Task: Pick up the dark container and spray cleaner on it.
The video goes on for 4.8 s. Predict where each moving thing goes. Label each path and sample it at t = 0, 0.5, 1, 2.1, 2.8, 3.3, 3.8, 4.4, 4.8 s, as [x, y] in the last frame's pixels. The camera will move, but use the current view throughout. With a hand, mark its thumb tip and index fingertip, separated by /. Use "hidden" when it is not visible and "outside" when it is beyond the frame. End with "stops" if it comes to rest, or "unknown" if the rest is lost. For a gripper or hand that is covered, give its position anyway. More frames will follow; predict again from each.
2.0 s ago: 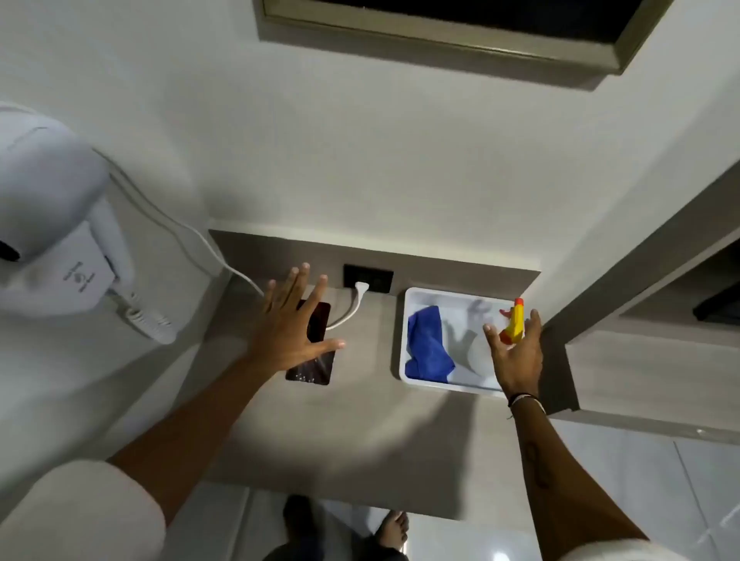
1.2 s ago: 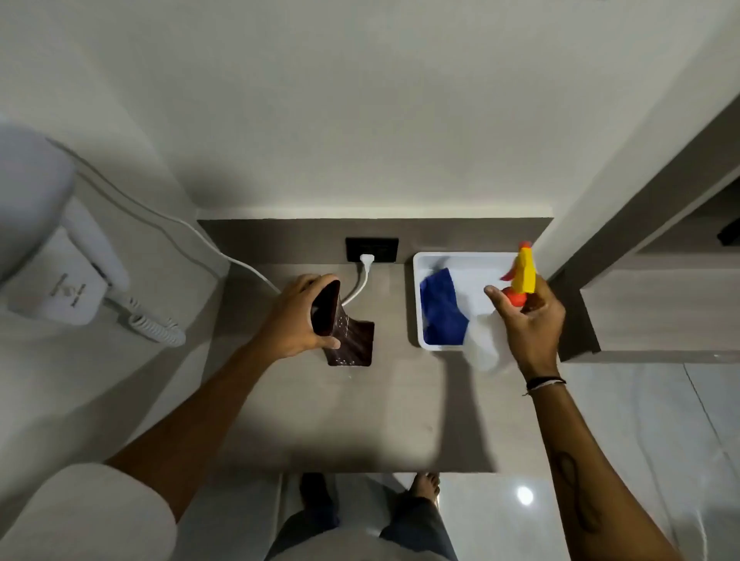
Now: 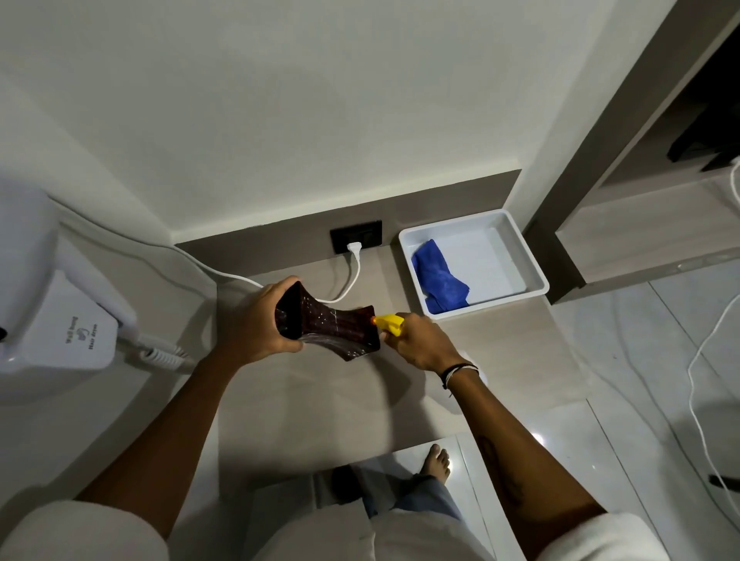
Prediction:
dark red vase: [330, 323] [325, 328] [321, 323] [335, 330] [340, 334] [341, 334] [330, 331] stops
spray bottle with yellow trigger head: [413, 347] [410, 346] [381, 342] [415, 350] [408, 352] [414, 351] [415, 346] [386, 342] [411, 350]
left hand: [308, 347]/[297, 283] [309, 307]/[296, 303] [322, 354]/[293, 297] [322, 342]/[292, 285] [342, 366]/[306, 300] [332, 366]/[311, 311] [318, 308]/[276, 305] [335, 356]/[299, 297] [323, 358]/[303, 301]
right hand: [381, 331]/[386, 327] [380, 322]/[373, 307] [345, 325]/[347, 317] [384, 331]/[389, 323] [373, 337]/[363, 318] [382, 337]/[383, 328] [385, 330]/[387, 322] [352, 325]/[343, 312] [376, 337]/[387, 336]

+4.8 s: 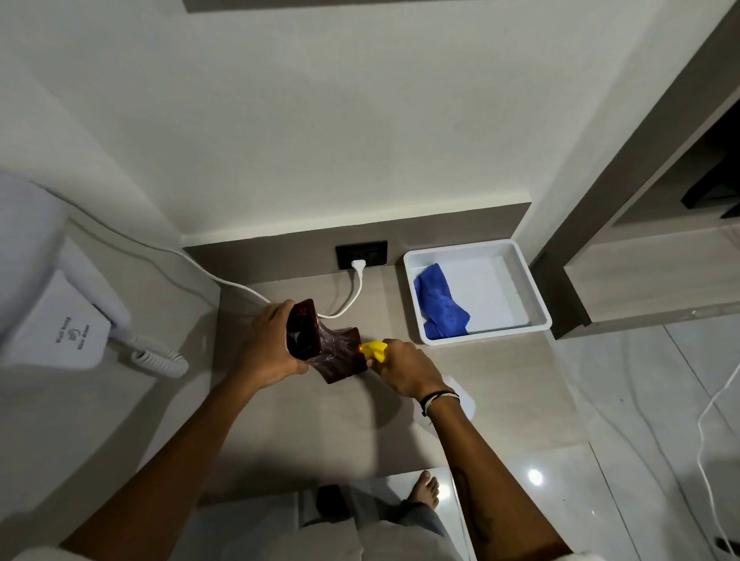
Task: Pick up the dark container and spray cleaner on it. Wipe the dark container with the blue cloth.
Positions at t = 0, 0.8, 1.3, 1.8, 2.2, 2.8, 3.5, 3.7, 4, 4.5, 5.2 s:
dark red vase: [324, 345] [349, 335] [351, 333] [350, 330] [350, 332] [313, 349] [317, 356] [345, 354] [346, 357] [324, 369] [321, 361]
spray bottle with yellow trigger head: [405, 374] [499, 278] [505, 278] [501, 286] stops
blue cloth: [439, 304] [439, 304] [439, 304] [428, 290] [429, 290] [333, 357] [362, 347] [312, 340] [309, 347] [386, 383] [370, 344]
left hand: [312, 375]/[299, 315] [354, 362]/[335, 294] [367, 356]/[327, 288] [370, 355]/[326, 283] [365, 356]/[335, 294] [317, 375]/[312, 324] [304, 383]/[290, 329] [298, 384]/[290, 335] [310, 378]/[303, 337] [303, 352]/[290, 331] [297, 395]/[292, 345]
right hand: [369, 358]/[380, 357] [495, 267]/[499, 245] [489, 265]/[512, 237] [423, 307]/[422, 276] [436, 310]/[424, 273] [357, 388]/[346, 331] [354, 384]/[353, 328] [326, 393]/[312, 333] [319, 400]/[304, 339] [393, 382]/[396, 347] [365, 388]/[362, 334]

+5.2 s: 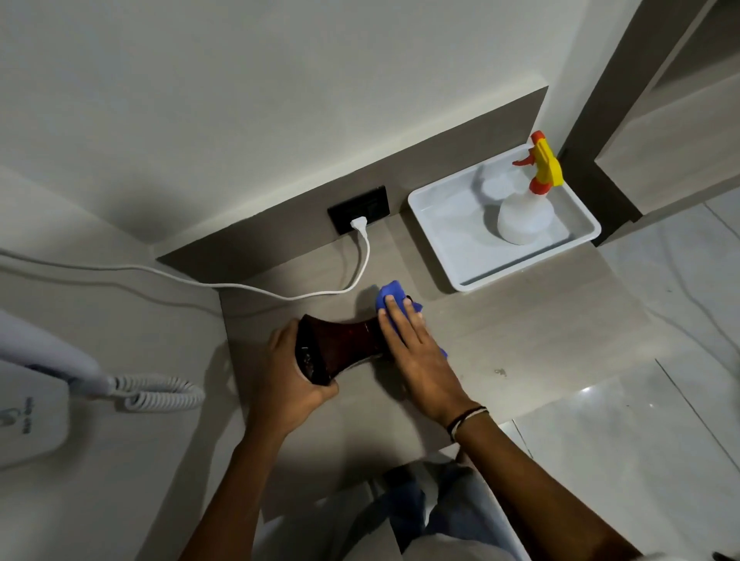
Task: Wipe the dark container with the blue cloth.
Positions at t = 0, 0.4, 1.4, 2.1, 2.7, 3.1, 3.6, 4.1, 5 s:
dark red vase: [349, 344] [353, 341] [371, 334] [361, 334] [356, 334] [370, 335] [368, 338] [374, 336] [393, 298]
blue cloth: [399, 310] [405, 304] [439, 317] [379, 315] [375, 311] [448, 341] [426, 325] [414, 314] [450, 222]
left hand: [333, 388]/[311, 335] [341, 380]/[317, 325] [366, 383]/[320, 299] [361, 368]/[337, 308] [365, 367]/[345, 309] [362, 361]/[331, 314] [365, 386]/[330, 311] [369, 376]/[343, 308] [436, 329]/[365, 262]
right hand: [406, 359]/[387, 301] [400, 354]/[387, 292] [448, 316]/[451, 276] [402, 371]/[382, 307] [390, 378]/[375, 309] [457, 345]/[457, 298] [439, 335]/[438, 282] [418, 369]/[409, 305] [467, 253]/[448, 201]

